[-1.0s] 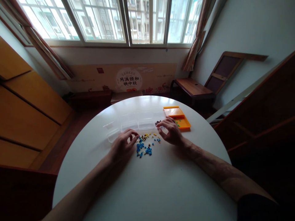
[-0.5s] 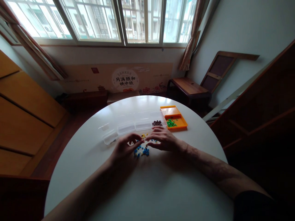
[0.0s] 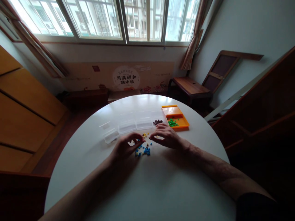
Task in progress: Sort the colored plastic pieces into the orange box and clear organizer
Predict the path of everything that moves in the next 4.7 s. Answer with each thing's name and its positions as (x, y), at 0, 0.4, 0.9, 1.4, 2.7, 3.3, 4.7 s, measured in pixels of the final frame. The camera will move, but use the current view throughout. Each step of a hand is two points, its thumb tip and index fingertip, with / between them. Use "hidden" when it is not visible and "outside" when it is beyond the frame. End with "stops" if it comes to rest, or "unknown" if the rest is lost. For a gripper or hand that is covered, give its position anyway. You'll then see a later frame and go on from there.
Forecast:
small brown plastic piece: (149, 138) (162, 123) hidden hidden hidden hidden hidden
small brown plastic piece: hidden hidden hidden (138, 138) (162, 123) hidden hidden
small brown plastic piece: hidden hidden hidden hidden hidden (140, 138) (147, 140)
left hand: (144, 141)/(143, 140) (135, 139)/(136, 139) (137, 142)/(138, 144) (138, 139)/(138, 140) (139, 139)/(141, 136) (139, 138)/(140, 139) (147, 143)/(145, 142)
right hand: (151, 138)/(151, 139) (161, 122)/(161, 120) (158, 126)/(157, 126) (156, 131)/(154, 131) (162, 121)/(162, 120) (159, 127)/(157, 127) (149, 142)/(149, 142)

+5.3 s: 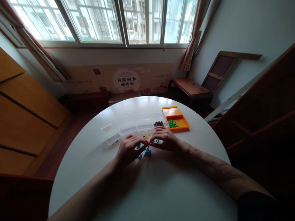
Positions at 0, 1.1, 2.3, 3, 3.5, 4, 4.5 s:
small brown plastic piece: (149, 143) (156, 128) hidden hidden hidden hidden hidden
small brown plastic piece: hidden hidden hidden hidden (142, 143) (149, 142) (153, 133)
left hand: (147, 145)/(147, 145) (141, 142)/(141, 142) (141, 146)/(143, 146) (141, 146)/(143, 146) (141, 143)/(142, 144) (149, 143)/(148, 144) (141, 139)/(142, 139)
right hand: (150, 144)/(151, 144) (157, 130)/(158, 131) (158, 133)/(156, 132) (158, 134)/(155, 133) (156, 135)/(153, 134) (151, 147)/(147, 144) (155, 135)/(153, 135)

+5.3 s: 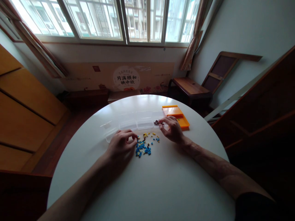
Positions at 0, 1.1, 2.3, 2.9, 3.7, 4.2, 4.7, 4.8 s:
small brown plastic piece: hidden (148, 142) (159, 125) hidden hidden hidden hidden hidden
small brown plastic piece: hidden hidden hidden (144, 141) (148, 140) (153, 130) (160, 124) (159, 124)
left hand: (136, 139)/(137, 140) (148, 143)/(147, 142) (141, 143)/(145, 143) (143, 141)/(143, 142) (147, 140)/(146, 140) (144, 138)/(144, 137) (141, 137)/(144, 137) (141, 137)/(143, 138)
right hand: (161, 124)/(159, 124) (151, 143)/(150, 140) (160, 125)/(160, 124) (160, 125)/(159, 126) (151, 141)/(151, 140) (155, 130)/(155, 132) (160, 124)/(160, 124) (160, 125)/(160, 124)

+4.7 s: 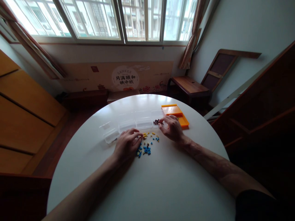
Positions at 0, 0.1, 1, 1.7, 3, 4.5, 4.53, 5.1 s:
left hand: (141, 137)/(143, 137) (141, 138)/(142, 138) (148, 140)/(147, 140) (147, 140)/(146, 140) (147, 139)/(145, 140) (147, 147)/(149, 147) (147, 147)/(149, 147) (146, 145)/(146, 146)
right hand: (159, 124)/(160, 123) (159, 124)/(160, 124) (150, 141)/(149, 139) (151, 140)/(151, 140) (152, 140)/(151, 138) (158, 127)/(158, 127) (158, 128)/(157, 129) (152, 147)/(148, 146)

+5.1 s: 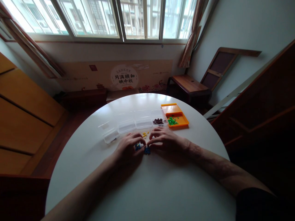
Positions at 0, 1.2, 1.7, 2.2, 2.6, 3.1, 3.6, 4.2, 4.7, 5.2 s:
small brown plastic piece: (147, 145) (162, 121) hidden hidden hidden hidden hidden hidden hidden hidden
small brown plastic piece: hidden hidden (143, 138) (147, 138) (148, 140) (148, 137) (161, 121) hidden hidden hidden
left hand: (145, 146)/(145, 146) (142, 138)/(143, 139) (144, 139)/(142, 139) (146, 140)/(147, 139) (147, 142)/(148, 141) (145, 139)/(146, 140) (136, 139)/(136, 139) (137, 153)/(135, 149) (136, 148)/(136, 147) (136, 146)/(136, 147)
right hand: (151, 147)/(147, 147) (161, 120)/(160, 121) (155, 129)/(153, 130) (149, 142)/(148, 140) (149, 141)/(148, 139) (150, 138)/(149, 138) (161, 121)/(161, 121) (157, 140)/(154, 140) stops

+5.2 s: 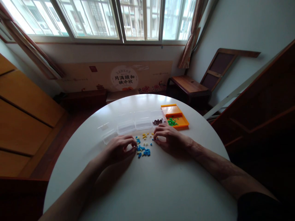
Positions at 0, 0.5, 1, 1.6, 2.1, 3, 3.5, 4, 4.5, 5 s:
small blue plastic piece: hidden hidden (135, 140) (137, 133) (142, 123) stops
small blue plastic piece: (154, 139) (154, 140) (153, 138) (155, 138) (155, 138) (151, 126) (145, 122) stops
small blue plastic piece: hidden hidden hidden hidden hidden (149, 139) (149, 139) (152, 138) (146, 122) (148, 120)
left hand: (136, 147)/(136, 149) (136, 149)/(135, 149) (134, 141)/(134, 141) (136, 134)/(137, 132) (142, 123)/(143, 122) (135, 137)/(136, 137) (134, 136)/(136, 136) (138, 140)/(138, 140) stops
right hand: (156, 140)/(155, 142) (156, 141)/(154, 142) (156, 140)/(154, 141) (158, 140)/(155, 140) (158, 140)/(156, 142) (151, 127)/(151, 127) (149, 119)/(148, 121) (156, 139)/(155, 139) (148, 123)/(148, 125) (157, 130)/(155, 131)

